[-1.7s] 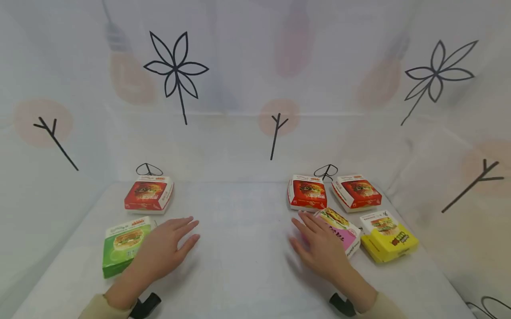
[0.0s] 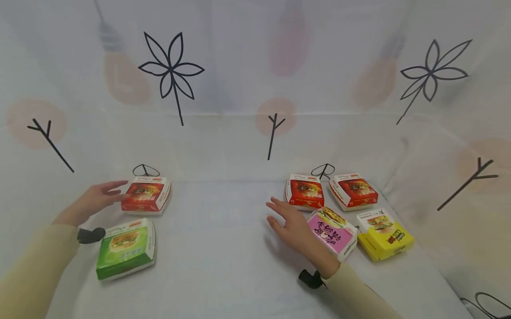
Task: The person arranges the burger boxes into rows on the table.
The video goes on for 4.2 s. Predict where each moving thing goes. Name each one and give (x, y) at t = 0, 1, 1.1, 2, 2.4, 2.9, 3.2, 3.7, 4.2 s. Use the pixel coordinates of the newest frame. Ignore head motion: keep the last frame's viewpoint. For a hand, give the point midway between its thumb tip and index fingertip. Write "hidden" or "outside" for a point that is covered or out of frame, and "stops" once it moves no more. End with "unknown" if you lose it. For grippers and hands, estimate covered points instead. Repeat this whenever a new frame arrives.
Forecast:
red and white burger box: (146, 195) (157, 193) (159, 193) (190, 199) (199, 199) (206, 200) (209, 200) (207, 200) (204, 201)
left hand: (134, 190) (150, 193) (153, 193) (183, 196) (192, 197) (200, 198) (203, 198) (201, 197) (192, 197)
right hand: (273, 212) (270, 211) (270, 210) (253, 203) (246, 199) (236, 189) (230, 187) (229, 188) (227, 196)

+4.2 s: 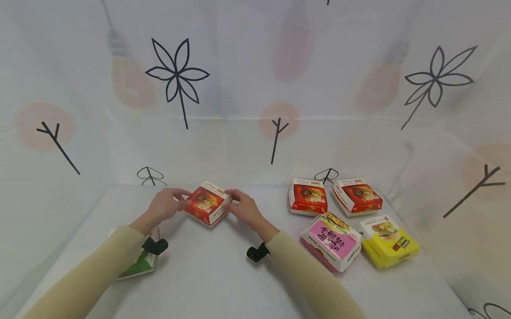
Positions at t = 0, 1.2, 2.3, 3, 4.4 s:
left hand: (196, 199) (203, 204) (200, 203) (204, 203) (210, 200)
right hand: (230, 199) (228, 213) (229, 204) (230, 208) (229, 201)

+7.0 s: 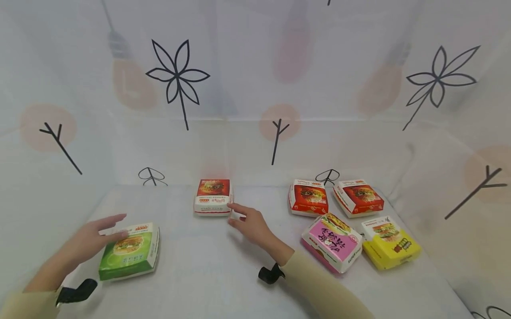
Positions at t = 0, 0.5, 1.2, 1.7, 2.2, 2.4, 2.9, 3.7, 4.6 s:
green and white burger box: (130, 251) (130, 251) (153, 253) (177, 255) (193, 253) (199, 250) (204, 244) stops
left hand: (133, 225) (134, 232) (161, 234) (184, 235) (201, 232) (206, 230) (211, 226) (200, 240) (199, 242)
right hand: (234, 213) (227, 223) (221, 229) (216, 233) (216, 231) (217, 230) (222, 227) (222, 227) (227, 235)

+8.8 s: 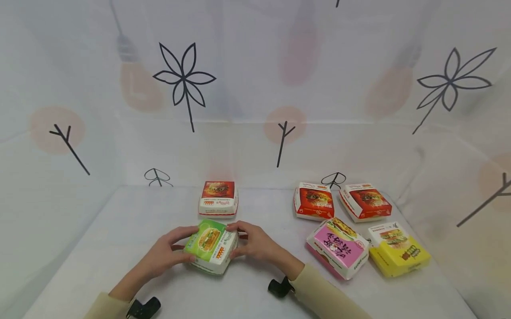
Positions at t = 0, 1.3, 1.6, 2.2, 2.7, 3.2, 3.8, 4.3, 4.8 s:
right hand: (234, 244) (237, 238) (234, 240) (232, 239) (231, 238) (230, 236) (235, 235) (251, 225) (275, 206)

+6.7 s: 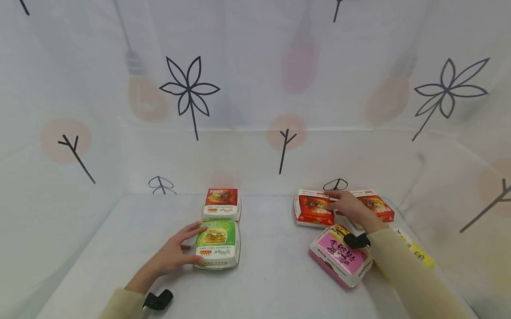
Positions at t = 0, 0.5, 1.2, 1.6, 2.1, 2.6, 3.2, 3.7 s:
red and white burger box: (314, 208) (302, 209) (284, 209) (279, 208) (275, 208) stops
left hand: (214, 244) (213, 244) (212, 240) (214, 205) (248, 192) (274, 198) (273, 209) (270, 207)
right hand: (332, 200) (319, 201) (300, 200) (295, 199) stops

